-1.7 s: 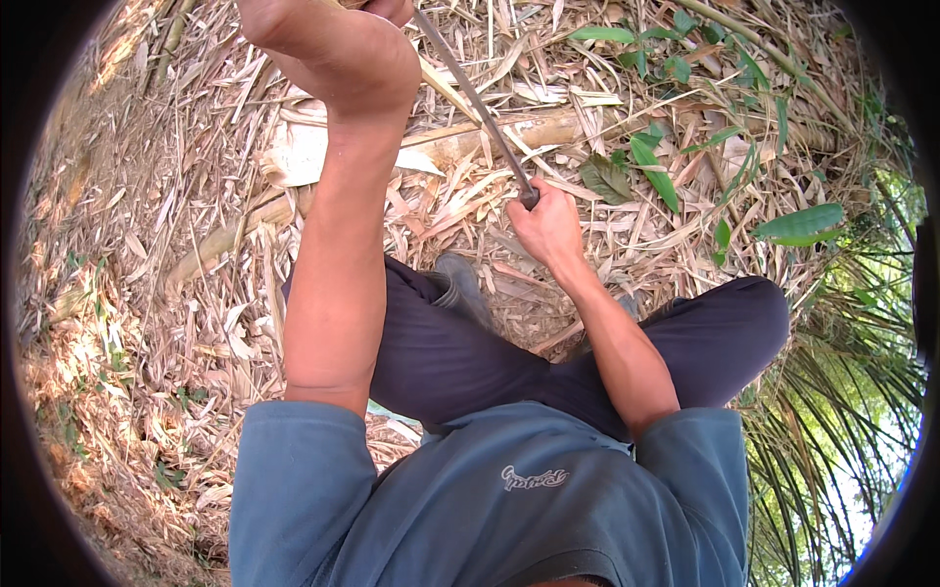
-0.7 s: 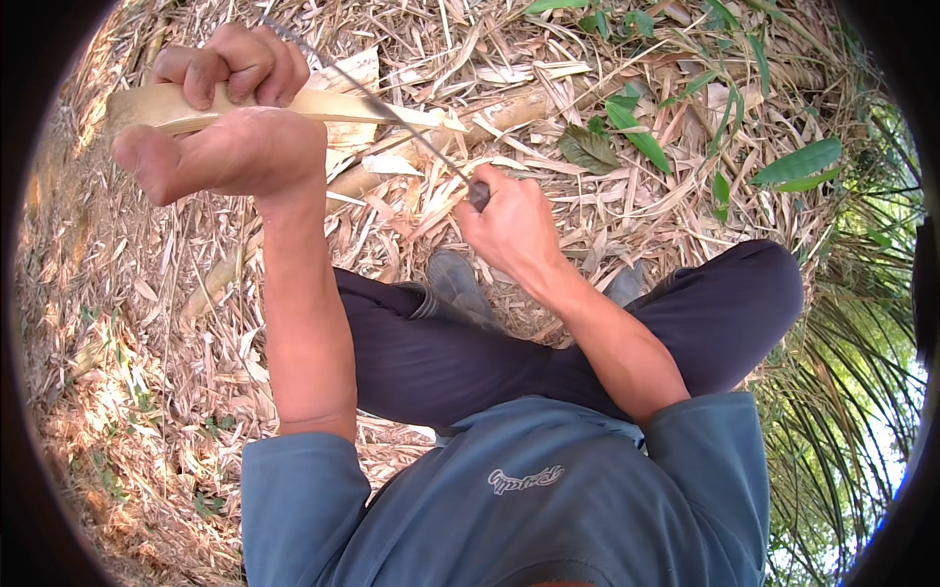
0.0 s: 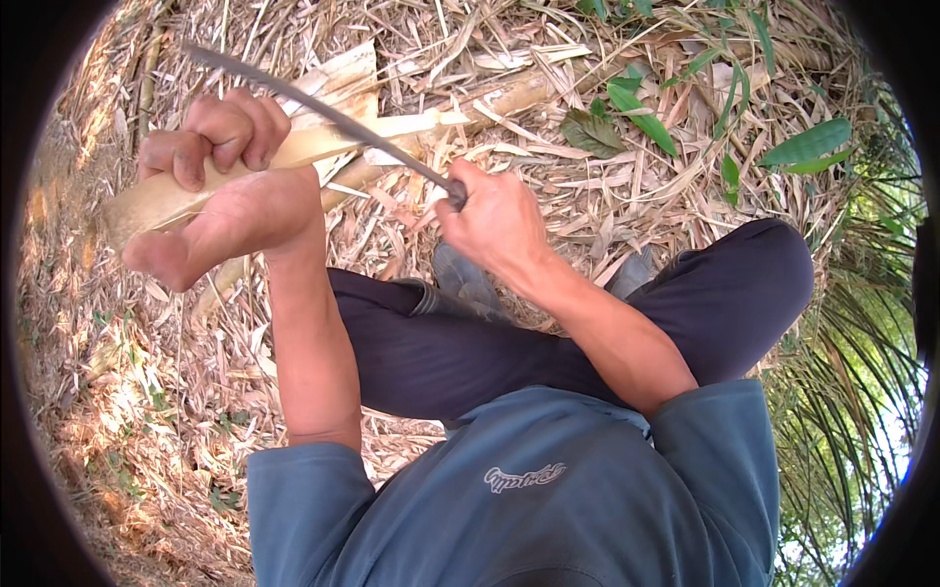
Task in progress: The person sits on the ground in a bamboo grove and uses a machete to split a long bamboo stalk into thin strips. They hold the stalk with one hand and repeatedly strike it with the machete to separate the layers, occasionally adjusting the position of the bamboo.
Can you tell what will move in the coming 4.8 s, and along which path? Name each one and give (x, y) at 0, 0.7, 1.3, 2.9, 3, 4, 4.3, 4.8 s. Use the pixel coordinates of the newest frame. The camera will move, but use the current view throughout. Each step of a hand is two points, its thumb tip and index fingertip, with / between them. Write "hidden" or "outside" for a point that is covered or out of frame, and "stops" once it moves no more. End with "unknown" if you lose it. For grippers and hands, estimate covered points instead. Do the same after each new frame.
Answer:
machete with wooden handle: (367, 136) (379, 130) (445, 117) (494, 137) (459, 111) (431, 109) (437, 66) (424, 102)
pale tapered bamboo strip: (301, 147) (290, 148) (304, 130) hidden hidden (265, 126) (275, 126) (237, 159)
left hand: (110, 293)/(194, 163) (107, 279)/(200, 155) (111, 245)/(224, 130) (94, 128)/(188, 94) (89, 138)/(182, 103) (83, 171)/(153, 157) (105, 135)/(162, 129) (53, 205)/(132, 189)
right hand: (464, 194)/(465, 187) (464, 195)/(467, 183) (486, 173)/(492, 168) (483, 162)/(501, 163) (482, 162)/(501, 164) (462, 179)/(480, 195) (432, 147)/(444, 152) (467, 177)/(479, 184)

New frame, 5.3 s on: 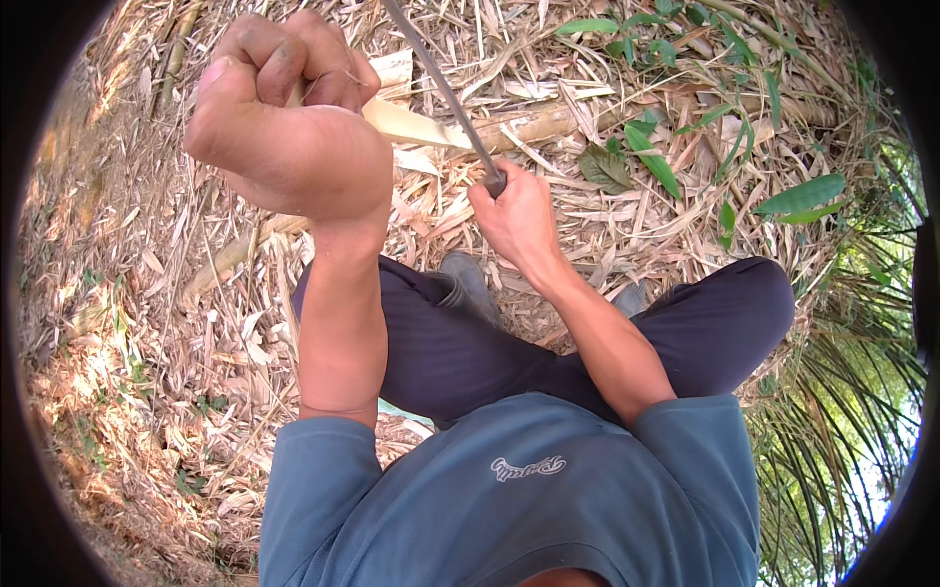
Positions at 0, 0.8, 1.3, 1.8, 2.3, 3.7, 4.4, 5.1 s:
machete with wooden handle: (455, 107) (471, 112) (467, 121) (451, 102) (457, 107) (473, 116) (488, 90) (484, 107)
pale tapered bamboo strip: (385, 117) (436, 89) (397, 97) (358, 122) (364, 126) (333, 107) (365, 107) (431, 96)
left hand: (222, 62)/(282, 101) (266, 43)/(323, 89) (241, 30)/(297, 69) (180, 66)/(246, 98) (177, 72)/(243, 101) (184, 54)/(223, 84) (200, 45)/(257, 72) (277, 14)/(329, 65)
right hand: (480, 187)/(493, 195) (494, 186)/(504, 187) (483, 176)/(498, 174) (482, 187)/(493, 194) (482, 184)/(492, 187) (504, 198)/(496, 203) (485, 147)/(503, 171) (505, 169)/(518, 176)

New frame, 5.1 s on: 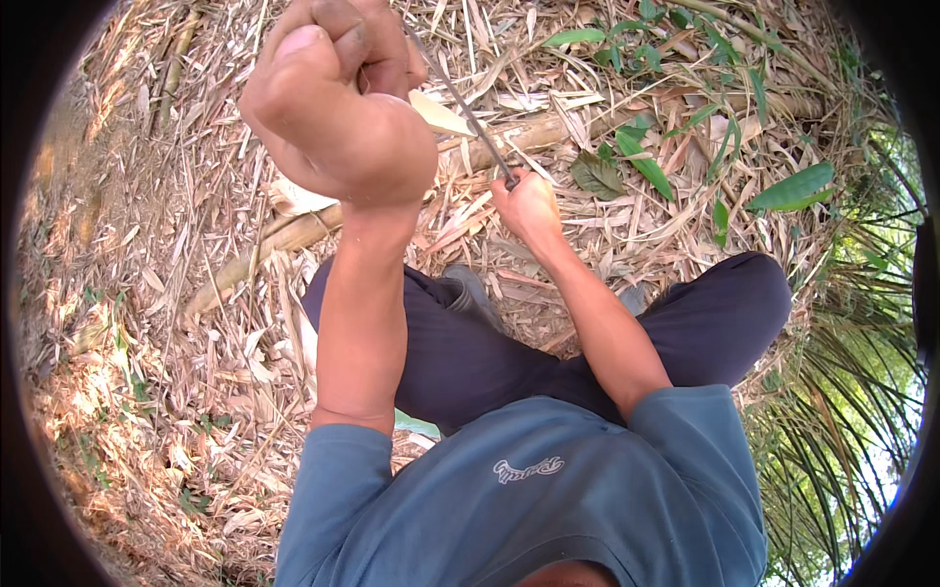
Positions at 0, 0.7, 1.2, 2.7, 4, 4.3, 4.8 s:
machete with wooden handle: (474, 122) (520, 95) (855, 367) (804, 415) (748, 349) (755, 330) (758, 331)
pale tapered bamboo strip: (426, 109) (396, 111) (590, 65) (826, 421) (817, 415) (799, 400) (801, 402)
left hand: (286, 36)/(332, 83) (142, 120)/(193, 138) outside (864, 404)/(850, 404) (850, 395)/(834, 391) (841, 376)/(824, 381) (832, 378)/(817, 383)
right hand: (497, 180)/(510, 187) (526, 177)/(528, 193) (790, 362)/(767, 379) (787, 422)/(778, 425) (731, 370)/(722, 373) (721, 377)/(711, 371) (726, 367)/(718, 362)

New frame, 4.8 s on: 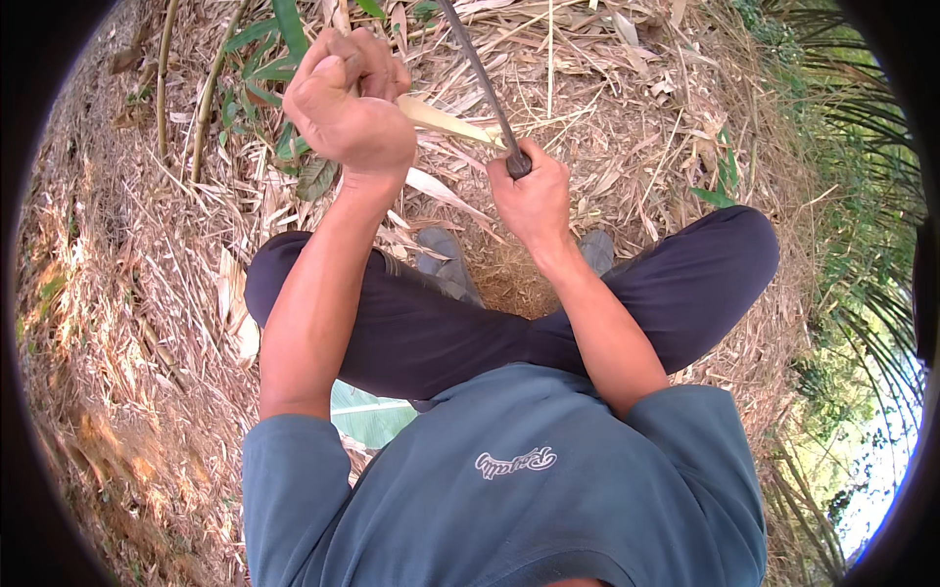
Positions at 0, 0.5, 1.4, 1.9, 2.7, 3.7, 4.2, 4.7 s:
machete with wooden handle: (489, 91) (453, 125) (353, 154) (399, 167) (459, 144) (361, 143) (380, 137) (464, 125)
pale tapered bamboo strip: (421, 113) (363, 110) (367, 175) (397, 198) (406, 168) (364, 133) (376, 128) (368, 126)
left hand: (332, 57)/(343, 95) (286, 70)/(306, 98) (225, 258)/(274, 258) (288, 322)/(316, 310) (253, 231)/(287, 249) (174, 161)/(238, 162) (174, 149)/(249, 153) (195, 122)/(258, 137)
right hand: (495, 166)/(502, 166) (492, 188)/(504, 191) (442, 226)/(460, 227) (458, 227)/(472, 227) (489, 195)/(499, 199) (438, 204)/(448, 201) (446, 198)/(456, 200) (478, 188)/(488, 193)

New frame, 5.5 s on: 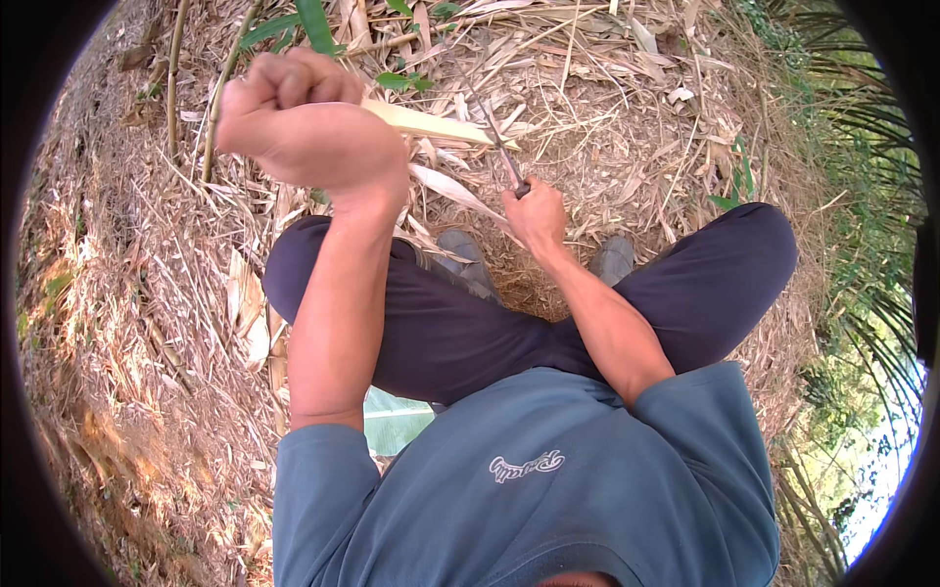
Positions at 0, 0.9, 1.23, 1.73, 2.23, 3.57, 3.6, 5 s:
machete with wooden handle: (502, 147) (501, 117) (520, 142) (518, 118) (517, 127) (492, 139) (498, 133) (522, 96)
pale tapered bamboo strip: (399, 119) (427, 93) (436, 89) (429, 128) (433, 84) (409, 104) (412, 98) (412, 60)
left hand: (227, 93)/(300, 109) outside/(325, 20) outside outside outside outside/(283, 10) outside/(289, 4) outside
right hand: (512, 191)/(520, 187) (510, 192)/(523, 194) (524, 199)/(536, 207) (517, 166)/(528, 177) (520, 184)/(528, 192) (474, 201)/(475, 215) (474, 201)/(474, 215) (513, 186)/(515, 196)

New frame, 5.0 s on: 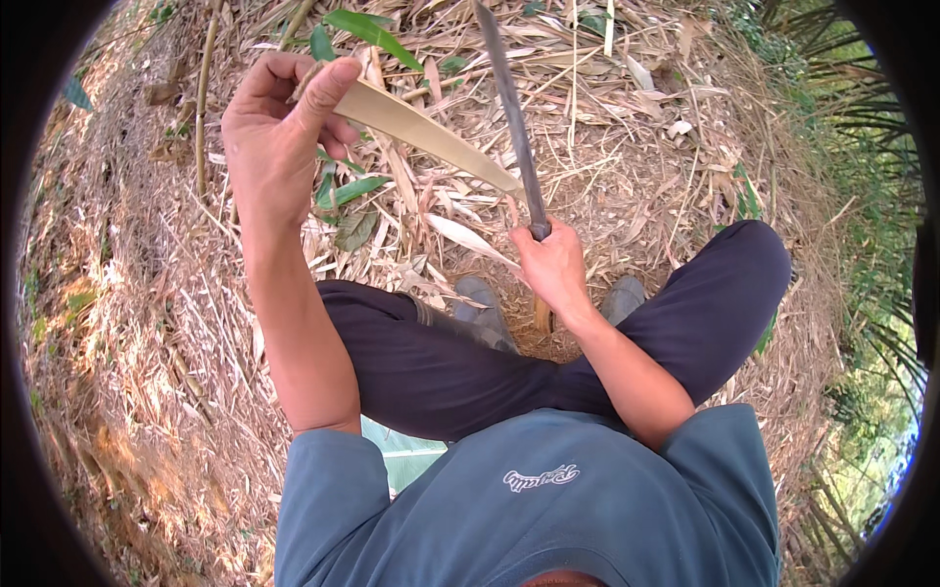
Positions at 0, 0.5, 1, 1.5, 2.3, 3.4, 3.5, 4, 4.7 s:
machete with wooden handle: (521, 147) (481, 157) (411, 237) (401, 254) (432, 250) (486, 202) (515, 195) (548, 218) (429, 200)
pale tapered bamboo strip: (411, 128) (447, 206) (448, 265) (465, 273) (459, 264) (429, 228) (422, 219) (405, 198) (439, 212)
left hand: (352, 68)/(330, 73) (364, 200)/(401, 193) (298, 358)/(386, 321) (343, 369)/(405, 323) (312, 356)/(384, 328) (259, 264)/(338, 268) (249, 235)/(322, 243) (227, 201)/(298, 169) (255, 200)/(338, 260)
right hand: (517, 232)/(521, 242) (516, 252)/(523, 252) (495, 304)/(511, 295) (489, 319)/(508, 305) (503, 313)/(524, 308) (520, 254)/(530, 256) (536, 251)/(545, 258) (553, 255)/(563, 259) (497, 258)/(507, 261)

